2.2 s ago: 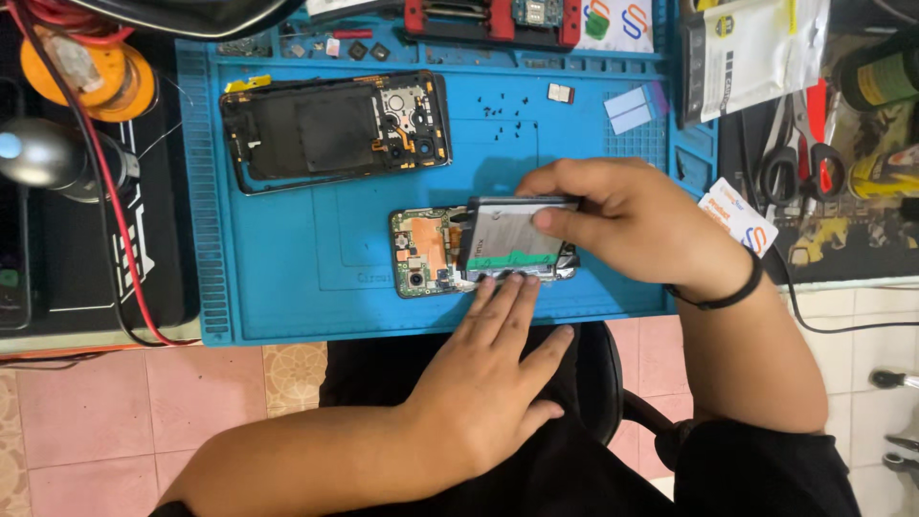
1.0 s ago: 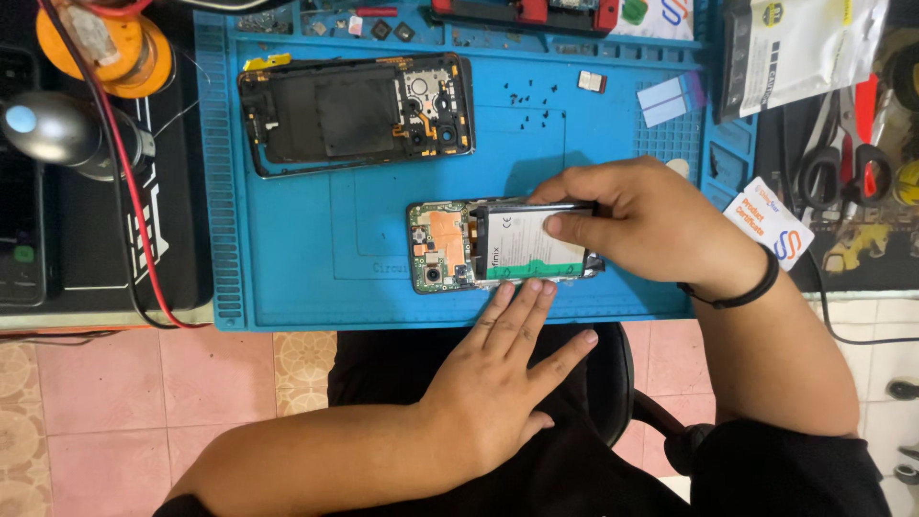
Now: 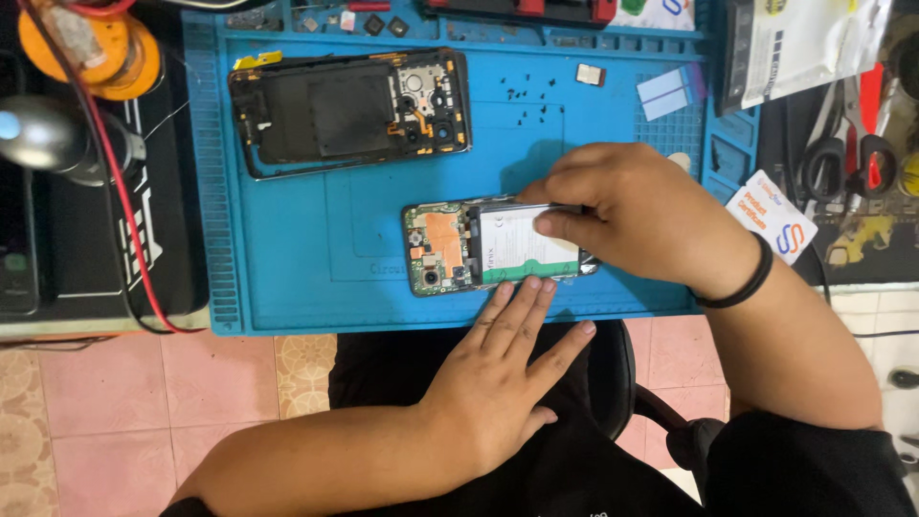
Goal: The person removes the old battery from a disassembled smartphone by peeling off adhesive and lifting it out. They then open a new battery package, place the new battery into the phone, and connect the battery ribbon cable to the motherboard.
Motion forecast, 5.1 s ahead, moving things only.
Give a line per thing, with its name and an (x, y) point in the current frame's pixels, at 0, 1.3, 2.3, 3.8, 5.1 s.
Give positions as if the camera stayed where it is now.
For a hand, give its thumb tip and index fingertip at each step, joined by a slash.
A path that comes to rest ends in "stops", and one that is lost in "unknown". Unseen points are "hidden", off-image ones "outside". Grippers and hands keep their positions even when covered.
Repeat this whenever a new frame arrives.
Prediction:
white battery with green pull tab: (527, 243) (529, 243) (519, 237) (521, 245) (536, 262)
opened smartphone with exposed motherboard: (498, 246) (498, 246) (498, 246) (498, 246) (539, 225)
left hand: (555, 419)/(588, 322) (557, 420)/(583, 321) (561, 416)/(586, 316) (564, 418)/(576, 324) (523, 273)/(530, 245)
right hand: (537, 230)/(521, 202) (545, 232)/(533, 204) (534, 237)/(526, 190) (540, 261)/(540, 188) (569, 254)/(597, 200)

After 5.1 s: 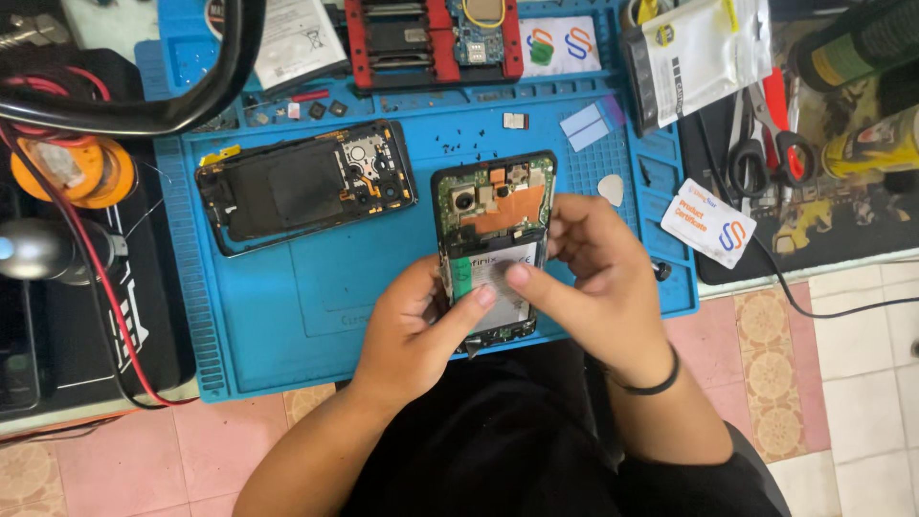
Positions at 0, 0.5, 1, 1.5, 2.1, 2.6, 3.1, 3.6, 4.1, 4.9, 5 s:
right hand: (517, 277)/(535, 224) (508, 262)/(528, 228) (511, 263)/(528, 235) (523, 267)/(523, 243) (502, 266)/(516, 229) (506, 263)/(513, 231) (499, 265)/(510, 237) (518, 274)/(518, 245) (527, 276)/(521, 240) (528, 270)/(521, 234) (530, 270)/(524, 233)

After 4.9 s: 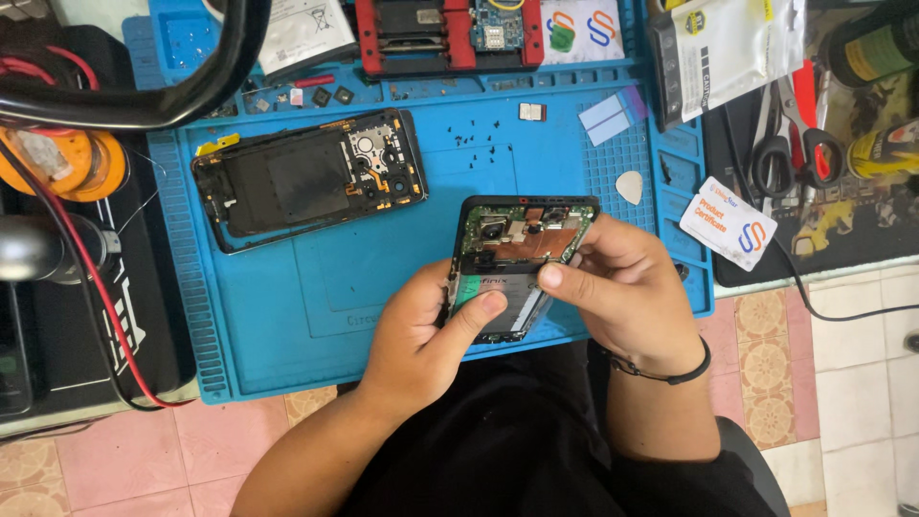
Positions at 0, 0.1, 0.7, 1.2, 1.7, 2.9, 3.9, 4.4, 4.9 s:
opened smartphone with exposed motherboard: (513, 270) (514, 271) (523, 294) (523, 292) (521, 293) (523, 291) (518, 279) (519, 282) (514, 277)
left hand: (493, 301)/(498, 270) (493, 302)/(499, 271) (500, 321)/(494, 300) (502, 321)/(497, 295) (499, 322)/(497, 291) (500, 322)/(500, 286) (500, 314)/(499, 277) stops
right hand: (547, 276)/(539, 238) (549, 277)/(543, 238) (553, 309)/(549, 282) (554, 307)/(562, 284) (549, 310)/(556, 281) (557, 306)/(562, 279) (554, 292)/(548, 253) (555, 291)/(551, 260) (552, 275)/(548, 243)

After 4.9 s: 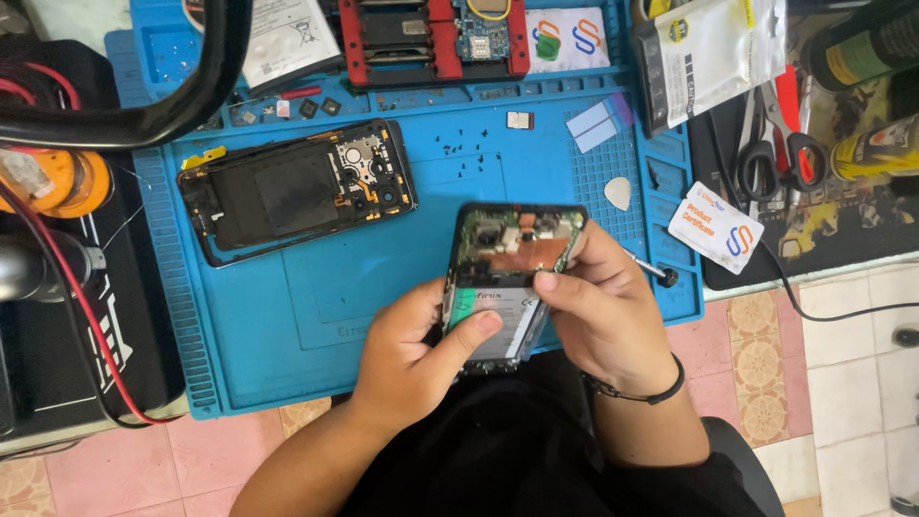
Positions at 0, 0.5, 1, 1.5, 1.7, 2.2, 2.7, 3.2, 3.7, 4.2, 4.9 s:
white battery with green pull tab: (492, 319) (481, 307) (485, 312) (484, 310) (483, 309) (489, 304) (460, 297) (465, 293) stops
opened smartphone with exposed motherboard: (504, 286) (485, 272) (491, 277) (489, 275) (487, 274) (498, 267) (476, 253) stops
left hand: (489, 321)/(489, 284) (483, 310)/(487, 278) (486, 314)/(485, 279) (484, 313)/(485, 282) (485, 315)/(486, 282) (493, 311)/(488, 280) (487, 302)/(472, 282) (487, 301)/(465, 281) (486, 302)/(467, 279) stops
right hand: (542, 283)/(537, 251) (524, 277)/(558, 236) (525, 276)/(544, 260) (531, 282)/(552, 262) (523, 285)/(538, 254) (524, 278)/(545, 250) (471, 283)/(523, 215) (472, 294)/(521, 206) (475, 303)/(525, 257) (466, 303)/(526, 257) (468, 299)/(520, 254)

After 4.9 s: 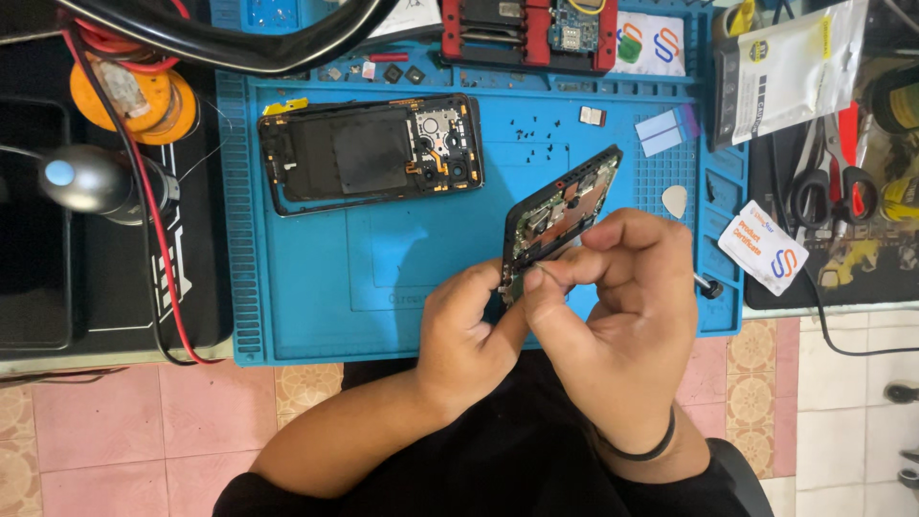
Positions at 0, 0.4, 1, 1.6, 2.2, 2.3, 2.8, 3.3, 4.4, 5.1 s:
white battery with green pull tab: (534, 270) (535, 274) (556, 300) (549, 308) (545, 310) (545, 310) (548, 308) (541, 291) (574, 300) (420, 275)
opened smartphone with exposed motherboard: (550, 233) (552, 231) (574, 266) (567, 271) (569, 275) (567, 275) (567, 273) (543, 258) (576, 267) (408, 238)
left hand: (542, 291)/(526, 261) (540, 290)/(529, 261) (550, 296)/(558, 269) (527, 271)/(539, 268) (530, 272)/(532, 284) (527, 273)/(535, 281) (517, 279)/(539, 274) (498, 259)/(529, 261) (561, 313)/(568, 274) (406, 276)/(394, 237)
right hand: (535, 276)/(597, 237) (530, 275)/(590, 222) (559, 259)/(609, 152) (543, 269)/(598, 170) (545, 269)/(603, 175) (545, 271)/(601, 173) (549, 270)/(598, 169) (565, 277)/(581, 188) (590, 292)/(602, 208) (617, 332)/(612, 288)

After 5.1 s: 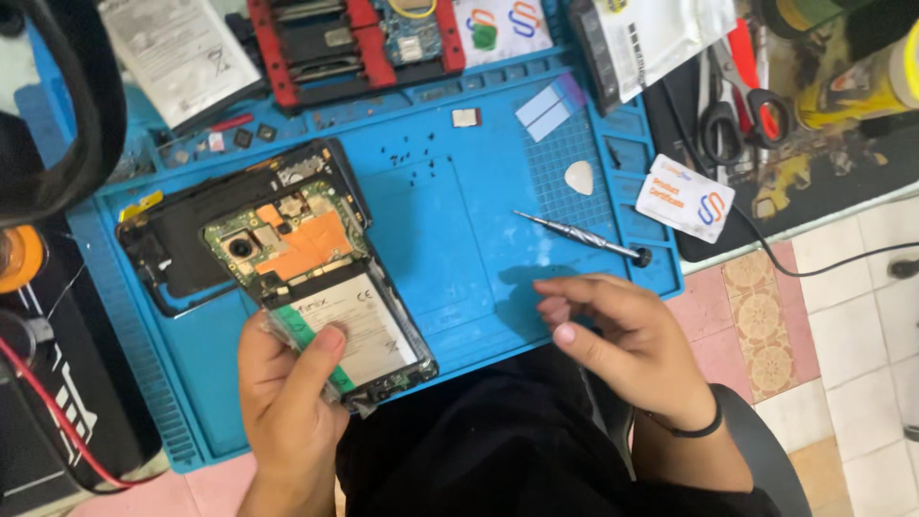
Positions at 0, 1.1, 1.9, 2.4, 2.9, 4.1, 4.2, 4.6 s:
white battery with green pull tab: (346, 327) (381, 307) (369, 320) (383, 322) (376, 326) (384, 331) stops
opened smartphone with exposed motherboard: (323, 294) (372, 277) (360, 294) (372, 289) (374, 284) (369, 296) stops
worn silver-grey battery: (179, 55) (171, 37) (324, 91) (472, 285) (433, 320) (493, 301) stops
left hand: (330, 333)/(308, 297) (369, 309)/(366, 271) (357, 322)/(354, 281) (374, 327)/(373, 287) (370, 326)/(377, 279) (369, 339)/(373, 291) (369, 338)/(372, 289) (370, 338)/(379, 293)
right hand: (558, 330)/(544, 284) (196, 56)/outside (386, 102)/(361, 51) (507, 279)/(479, 240) (465, 311)/(436, 274) (527, 298)/(516, 266) (528, 298)/(517, 267) (534, 294)/(524, 263)

